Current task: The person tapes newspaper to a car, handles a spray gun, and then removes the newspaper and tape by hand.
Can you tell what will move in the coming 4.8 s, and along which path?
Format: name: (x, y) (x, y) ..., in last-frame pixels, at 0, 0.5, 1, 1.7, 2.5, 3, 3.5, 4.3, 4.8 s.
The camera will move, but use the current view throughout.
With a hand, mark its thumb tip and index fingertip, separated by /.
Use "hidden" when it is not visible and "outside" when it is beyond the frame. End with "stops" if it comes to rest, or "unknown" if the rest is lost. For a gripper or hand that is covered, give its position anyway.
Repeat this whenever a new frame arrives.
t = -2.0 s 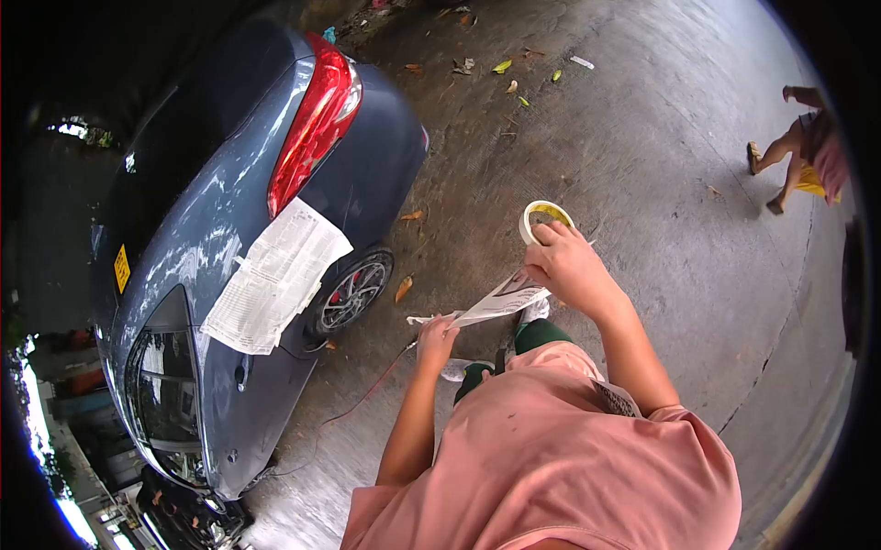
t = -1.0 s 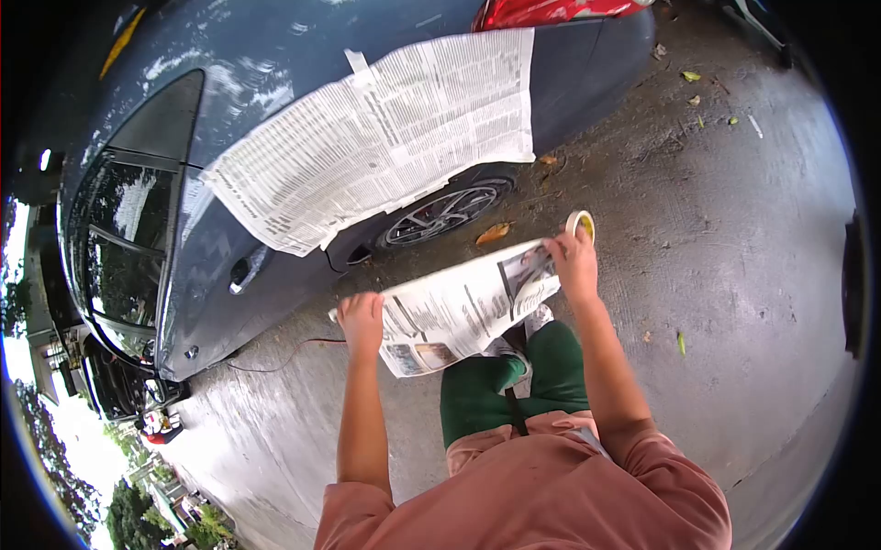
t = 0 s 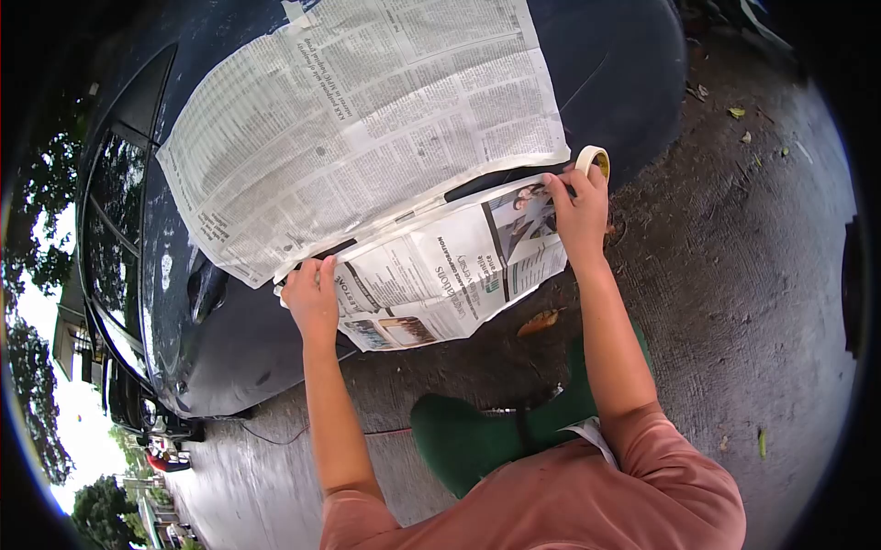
newspaper sheet with color photos: (440, 268) (440, 261) (460, 251) stops
roll of masking tape: (593, 166) (590, 162) (603, 160) (608, 267) (519, 314) (523, 317) (525, 319) (526, 330) (528, 330)
left hand: (332, 259)/(325, 272) (375, 290)/(339, 278) (462, 265)/(450, 219) (542, 228)/(545, 178) (412, 325)/(388, 306) (501, 327)/(499, 322) (511, 330)/(505, 326) (508, 344)/(506, 343) (507, 342)/(507, 340)
right hand: (547, 179)/(560, 184) (544, 170)/(554, 174) (559, 166)/(569, 168) (586, 278)/(586, 260) (518, 335)/(511, 308) (515, 343)/(516, 331) (519, 341)/(517, 333) (525, 352)/(524, 345) (521, 347)/(524, 340)

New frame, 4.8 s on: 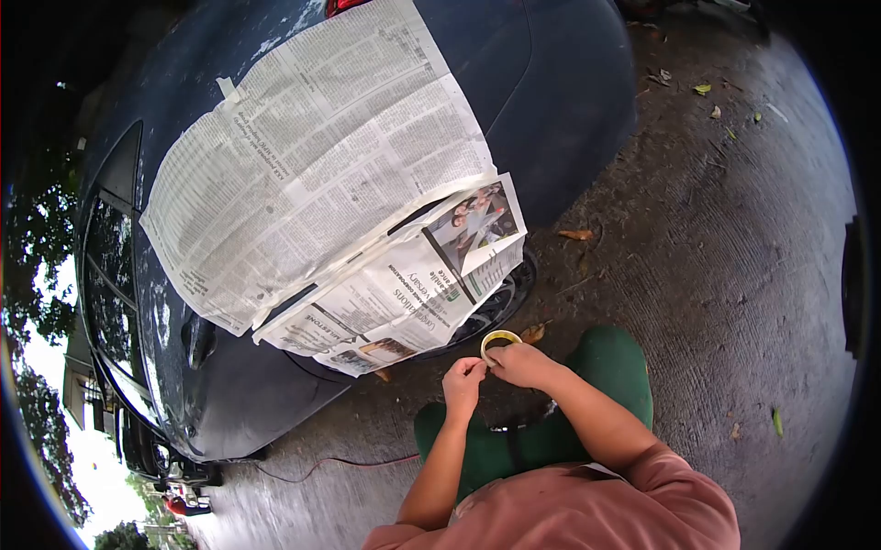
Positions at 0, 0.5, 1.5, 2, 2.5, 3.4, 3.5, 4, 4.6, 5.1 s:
roll of masking tape: (501, 349) (494, 353) (481, 354) (490, 341) (479, 338) (564, 218) (559, 206) (550, 192) (548, 185) (562, 211)
long strip of masking tape: hidden hidden (428, 362) (439, 358) (393, 339) (444, 234) (436, 220) (434, 209) (441, 200) (442, 220)
left hand: (482, 363)/(483, 362) (474, 366)/(474, 369) (382, 361)/(382, 363) (393, 361)/(393, 362) (376, 338)/(373, 337) (388, 259)/(379, 263) (384, 249)/(376, 253) (377, 239)/(352, 261) (458, 268)/(424, 228) (456, 271)/(414, 232)
right hand: (494, 368)/(497, 360) (495, 371)/(495, 362) (482, 367)/(477, 364) (494, 355)/(484, 345) (478, 350)/(464, 318) (510, 223)/(519, 222) (499, 209)/(507, 207) (486, 194)/(494, 189) (487, 186)/(494, 182) (490, 227)/(495, 218)

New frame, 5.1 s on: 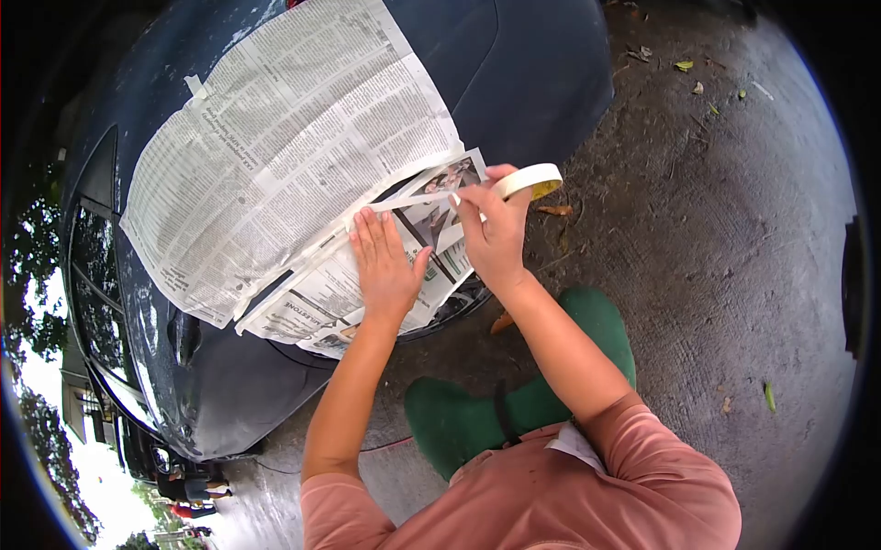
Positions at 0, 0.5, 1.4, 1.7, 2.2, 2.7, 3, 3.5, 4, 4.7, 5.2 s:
roll of masking tape: (530, 183) (512, 149) (500, 323) (490, 335) (496, 333) (493, 329) (476, 327) (477, 334) (402, 302) (300, 234) (305, 230)
long strip of masking tape: (413, 199) (415, 180) (396, 186) stops
strip of masking tape: hidden hidden hidden hidden hidden hidden (466, 335) (406, 354) (362, 345) (275, 285) (277, 284)
left hand: (429, 250)/(384, 213) (436, 247)/(404, 203) (478, 327)/(479, 324) (473, 343)/(476, 341) (478, 343)/(481, 344) (477, 344)/(479, 345) (466, 336)/(461, 327) (391, 354)/(395, 360) (337, 348)/(340, 348) (267, 292)/(260, 300) (269, 290)/(258, 299)
right hand: (458, 203)/(462, 193) (450, 156)/(458, 154) (495, 342)/(495, 334) (482, 352)/(485, 348) (489, 353)/(493, 348) (485, 348)/(491, 346) (477, 343)/(476, 336) (476, 345)/(476, 336) (386, 329)/(392, 328) (289, 277)/(292, 271) (289, 272)/(295, 268)

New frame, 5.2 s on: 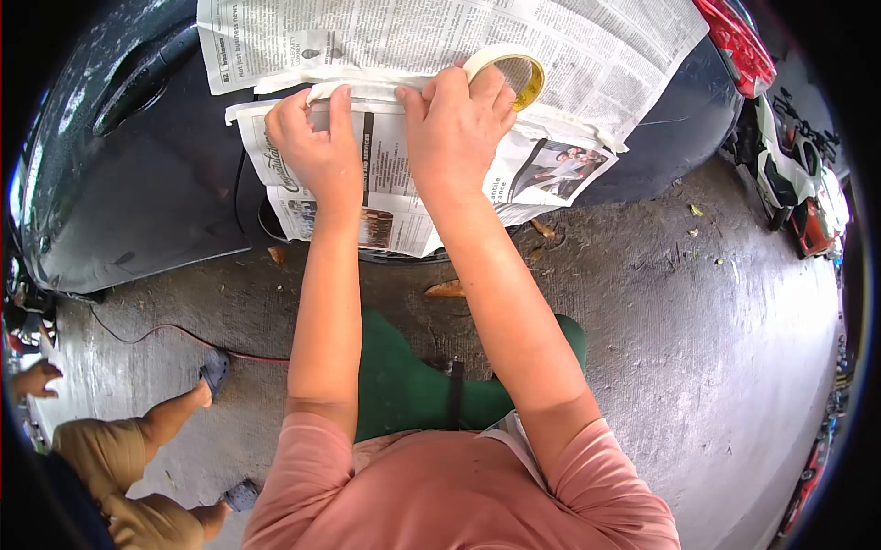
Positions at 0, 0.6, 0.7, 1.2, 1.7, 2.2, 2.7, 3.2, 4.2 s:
roll of masking tape: (502, 78) (459, 297) (462, 313) (457, 289) (462, 290) (460, 292) (466, 296) (471, 299) (422, 299)
short piece of masking tape: hidden hidden hidden hidden hidden hidden (445, 302) (386, 167) (393, 87)
left hand: (350, 91)/(314, 91) (308, 91)/(279, 100) (320, 102)/(296, 96) (435, 258)/(434, 248) (438, 298)/(435, 291) (437, 300)/(434, 300) (432, 300)/(429, 302) (393, 170)/(382, 171) (421, 279)/(403, 263)
right hand: (407, 94)/(434, 97) (462, 319)/(447, 292) (470, 328)/(464, 300) (453, 312)/(454, 293) (460, 315)/(453, 301) (458, 318)/(454, 307) (457, 311)/(455, 298) (463, 312)/(463, 305) (433, 284)/(418, 287)

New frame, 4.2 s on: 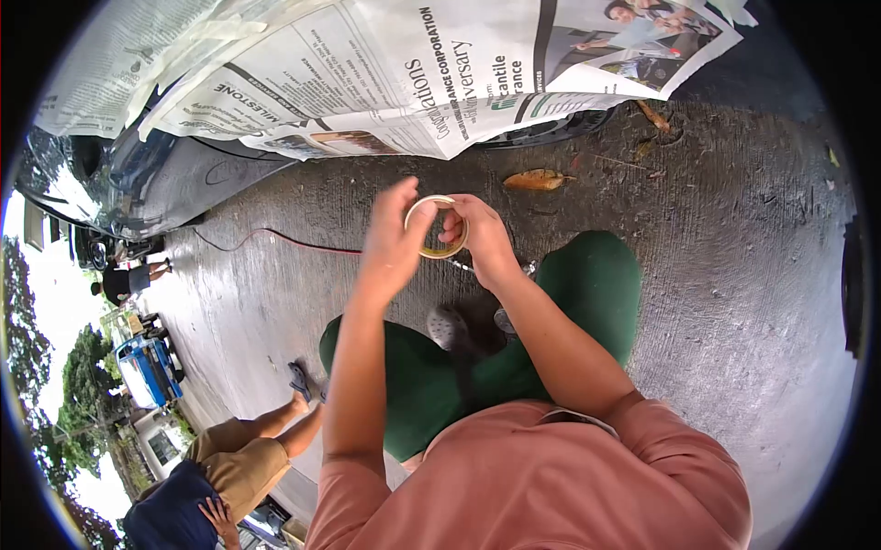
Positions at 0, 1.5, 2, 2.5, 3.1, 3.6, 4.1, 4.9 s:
roll of masking tape: (436, 227) (566, 281) (515, 250) (535, 292) hidden hidden hidden (580, 268)
paint spray gun with cup and hose: hidden (576, 315) (564, 272) (655, 404) (613, 314) (615, 335) (614, 337) (603, 324)
left hand: (425, 206)/(410, 182) (574, 297)/(588, 275) (521, 264)/(537, 250) (561, 282)/(574, 287) (553, 314)/(553, 321) (556, 331)/(554, 336) (558, 331)/(553, 336) (583, 304)/(591, 301)
right hand: (455, 204)/(440, 207) (530, 304)/(568, 302) (513, 264)/(526, 253) (620, 346)/(642, 330) (598, 294)/(582, 296) (607, 311)/(594, 314) (608, 314)/(596, 315) (585, 302)/(579, 307)

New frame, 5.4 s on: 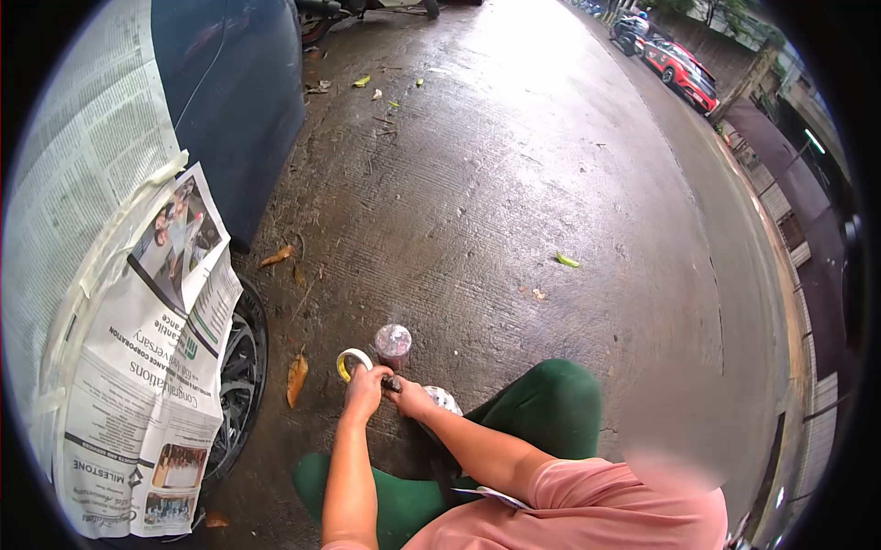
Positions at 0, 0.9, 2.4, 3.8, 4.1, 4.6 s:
roll of masking tape: (354, 366) (355, 360) (406, 417) hidden hidden hidden
paint spray gun with cup and hose: (392, 362) (390, 357) (433, 332) (436, 338) (433, 341) (426, 347)
left hand: (382, 376)/(387, 372) (381, 374)/(382, 367) (417, 396)/(426, 399) (425, 395)/(429, 399) (425, 398)/(428, 403) (419, 405)/(424, 408)
right hand: (381, 391)/(392, 386) (378, 387)/(384, 376) (410, 347)/(423, 347) (415, 351)/(427, 355) (414, 353)/(427, 358) (404, 362)/(420, 363)

